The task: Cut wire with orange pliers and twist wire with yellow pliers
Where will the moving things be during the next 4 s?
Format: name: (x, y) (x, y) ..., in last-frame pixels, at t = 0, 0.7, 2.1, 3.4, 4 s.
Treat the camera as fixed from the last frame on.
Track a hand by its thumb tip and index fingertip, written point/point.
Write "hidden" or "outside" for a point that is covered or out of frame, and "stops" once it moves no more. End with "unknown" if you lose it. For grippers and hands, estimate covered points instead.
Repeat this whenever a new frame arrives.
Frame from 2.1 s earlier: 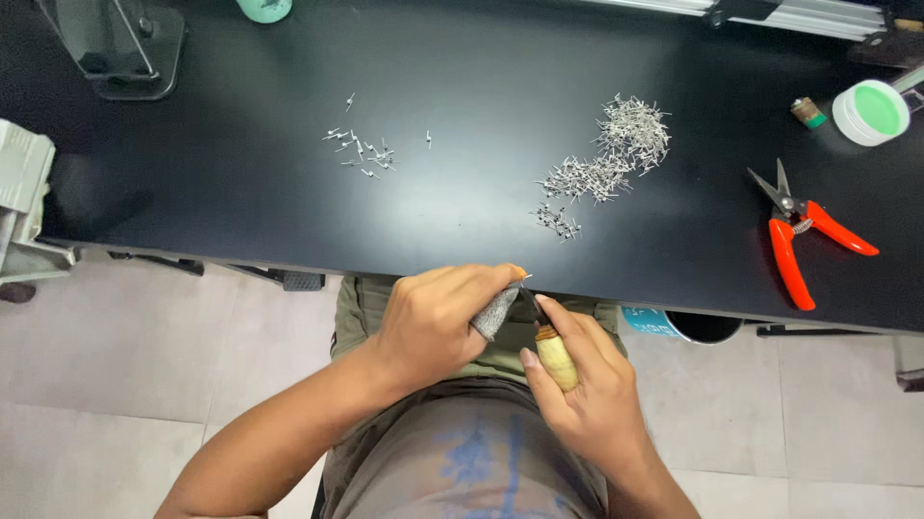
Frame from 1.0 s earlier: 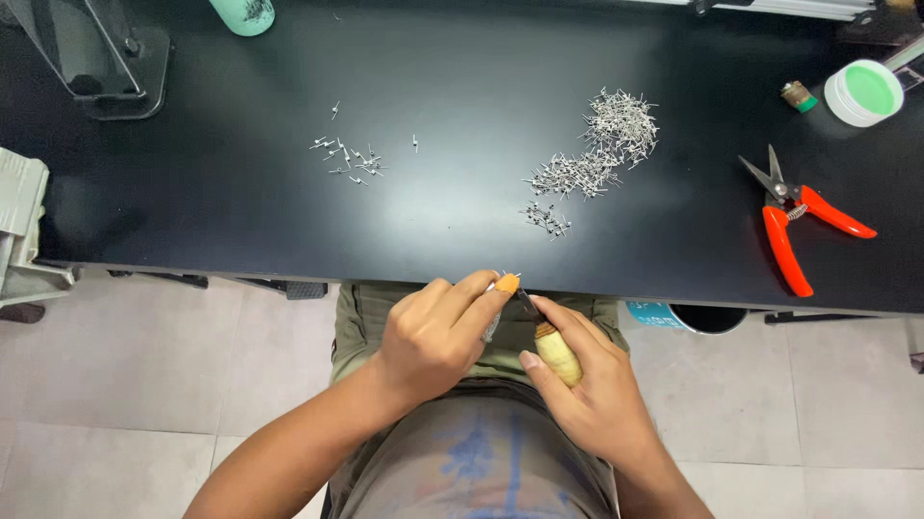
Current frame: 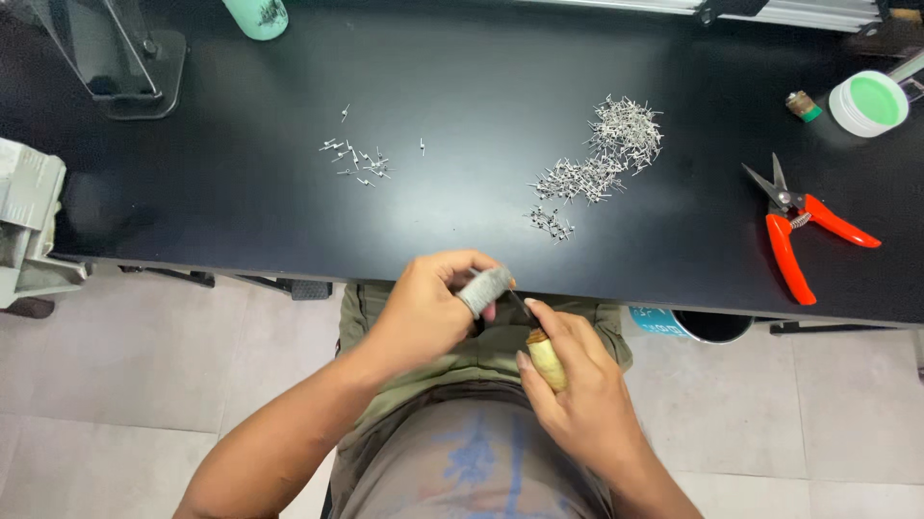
small green-handled pin tool: (475, 320) (455, 300) (458, 306) (467, 329) hidden
small silver wire piece: hidden (500, 282) (508, 291) (498, 303) hidden
left hand: (506, 276)/(509, 290) (495, 300)/(505, 285) (500, 308)/(512, 297) (497, 318)/(486, 288) (492, 315)/(496, 302)

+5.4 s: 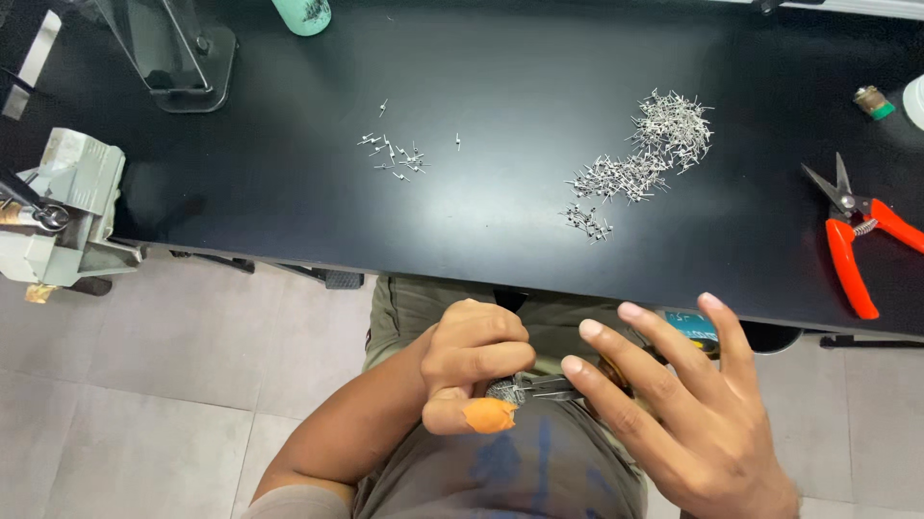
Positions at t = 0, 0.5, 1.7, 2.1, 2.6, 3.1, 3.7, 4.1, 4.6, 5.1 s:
yellow-handled pliers: (614, 378) (628, 373) (709, 215) (647, 223) (636, 229) (680, 288) (665, 315) (624, 313) (575, 337) (576, 338)
small green-handled pin tool: hidden hidden hidden (365, 169) (353, 187) hidden hidden hidden (496, 291) (502, 299)
small silver wire piece: hidden hidden hidden hidden hidden hidden (598, 312) (570, 273) (544, 270) (548, 264)
left hand: (504, 399)/(489, 408) (502, 406)/(493, 407) (442, 205)/(443, 168) (375, 168)/(381, 127) (375, 175)/(368, 135) (571, 310)/(600, 304) (543, 308)/(588, 306) (540, 295)/(566, 270) (539, 290)/(552, 265) (500, 289)/(543, 263)
right hand: (588, 383)/(573, 365) (607, 394)/(577, 361) (679, 226)/(719, 179) (613, 242)/(626, 204) (626, 247)/(631, 211) (616, 292)/(653, 261) (598, 315)/(630, 290) (576, 330)/(631, 264) (551, 348)/(560, 293) (553, 348)/(562, 297)

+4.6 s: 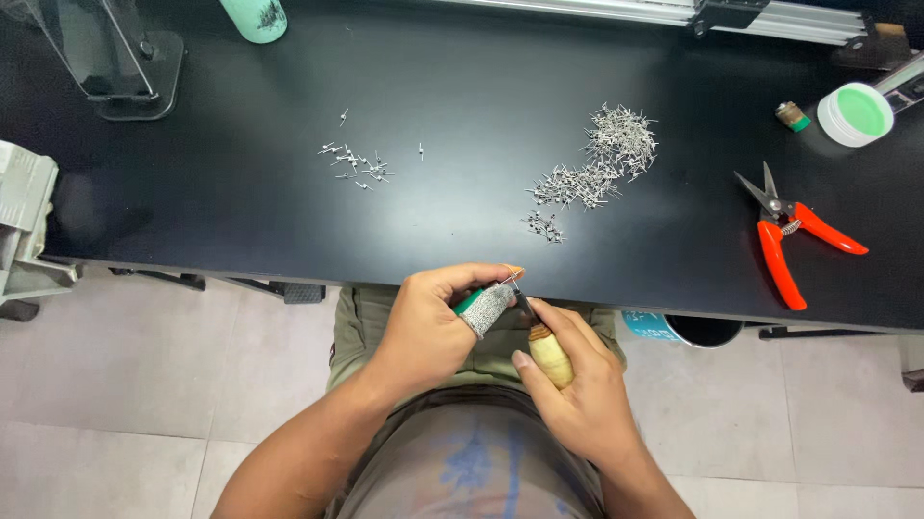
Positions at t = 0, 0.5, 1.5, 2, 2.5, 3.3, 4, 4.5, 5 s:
left hand: (509, 299)/(520, 274) (471, 299)/(512, 273) (457, 321)/(507, 282) (468, 312)/(511, 284) (508, 311)/(517, 306) (454, 330)/(502, 298) (506, 279)/(506, 287) (466, 317)/(510, 291) (510, 314)/(522, 293)

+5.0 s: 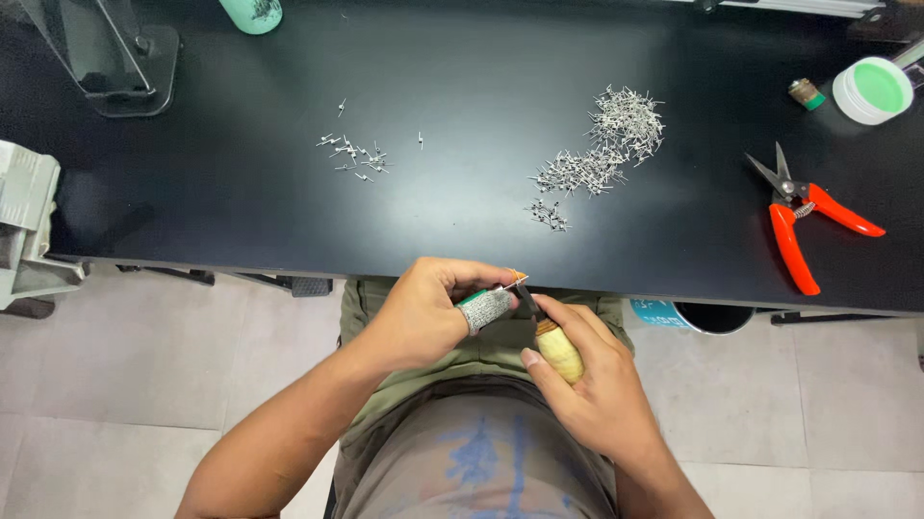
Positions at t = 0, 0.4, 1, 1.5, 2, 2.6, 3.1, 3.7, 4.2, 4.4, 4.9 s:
yellow-handled pliers: (553, 340) (549, 343) (549, 345) (560, 344) (558, 345) (550, 351) (583, 351) (564, 404) (605, 368) (656, 245) (688, 215)
small green-handled pin tool: (471, 298) (468, 301) (466, 300) hidden hidden (487, 333) hidden hidden hidden hidden (540, 324)
small silver wire piece: (518, 283) (517, 281) (515, 281) (505, 270) (517, 279) hidden hidden (480, 426) (474, 413) (512, 364) (568, 290)
left hand: (511, 304)/(523, 282) (505, 307)/(516, 286) (506, 299)/(516, 288) (503, 291)/(504, 276) (498, 306)/(507, 288) (502, 292)/(507, 299) (480, 395)/(487, 371) (461, 438)/(442, 448) (459, 406)/(429, 432) (492, 380)/(514, 354) (555, 299)/(580, 291)
right hand: (529, 352)/(533, 300) (528, 354)/(532, 301) (530, 357)/(532, 305) (537, 356)/(539, 304) (537, 358)/(536, 304) (532, 364)/(530, 310) (579, 364)/(563, 336) (555, 399)/(532, 393) (601, 366)/(573, 339) (636, 259)/(648, 204) (773, 216)/(818, 175)

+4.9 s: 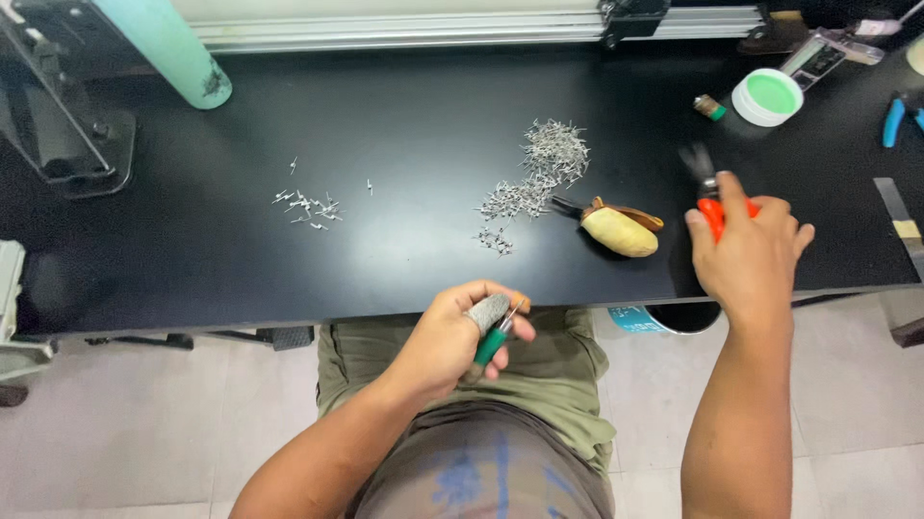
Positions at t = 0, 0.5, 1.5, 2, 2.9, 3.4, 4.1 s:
yellow-handled pliers: (612, 226) (612, 226) (612, 226) (612, 226) (517, 233) (545, 247) (568, 301)
orange-handled cutting pliers: (718, 205) (527, 349) (521, 340) (704, 212) (694, 218) stops
small green-handled pin tool: (491, 343) (478, 331) (470, 327) (441, 330) (394, 335) (413, 345) hidden
small silver wire piece: (514, 308) hidden hidden (280, 156) stops
small silver wire piece: hidden hidden hidden hidden hidden (523, 263) (508, 321)
left hand: (501, 318)/(523, 308) (485, 274)/(484, 283) (474, 272)/(467, 288) (303, 201)/(281, 201) (435, 322)/(429, 296) (449, 343)/(449, 312) (478, 333)/(497, 325)
right hand: (691, 218)/(721, 177) (515, 386)/(537, 304) (516, 359)/(528, 298) (676, 201)/(686, 165) (509, 256)/(507, 229) (535, 275)/(530, 243) (516, 319)/(539, 287)

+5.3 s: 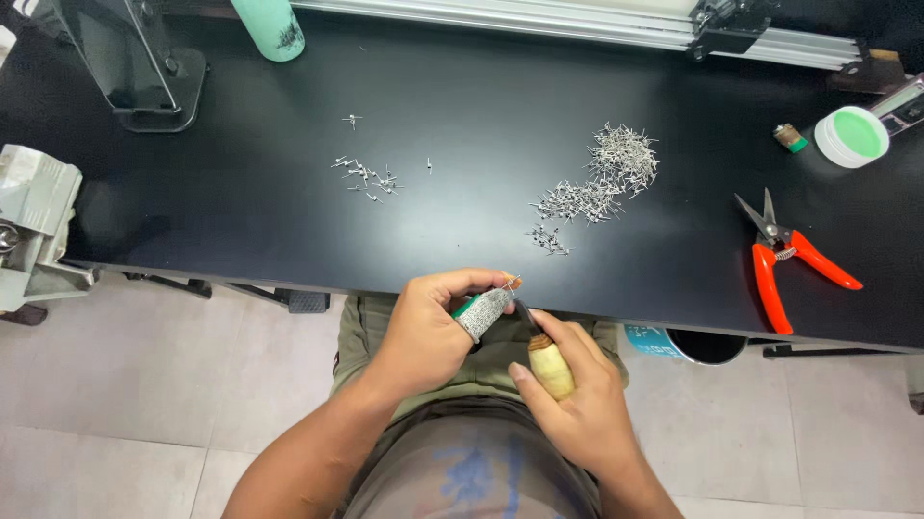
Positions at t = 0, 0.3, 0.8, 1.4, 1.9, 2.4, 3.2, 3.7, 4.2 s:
yellow-handled pliers: (546, 358) (544, 356) (547, 359) (550, 360) (549, 364) (549, 363) (545, 366) (623, 268) (597, 243)
small green-handled pin tool: (463, 308) (470, 313) (469, 315) (467, 317) (468, 313) (469, 310) (474, 316) (385, 230) (379, 224)
small silver wire piece: (513, 283) (517, 293) (522, 284) (519, 296) (524, 294) (517, 292) (522, 304) hidden hidden
left hand: (508, 302)/(516, 286) (515, 310)/(525, 293) (460, 323)/(514, 284) (510, 310)/(524, 316) (488, 312)/(515, 292) (495, 312)/(522, 304) (507, 323)/(523, 307) (384, 236)/(411, 213) (394, 223)/(415, 188)
right hand: (518, 367)/(531, 314) (521, 367)/(529, 312) (528, 371)/(534, 316) (527, 367)/(536, 317) (528, 372)/(537, 318) (528, 375)/(533, 320) (527, 381)/(531, 325) (578, 287)/(603, 244) (575, 261)/(578, 230)

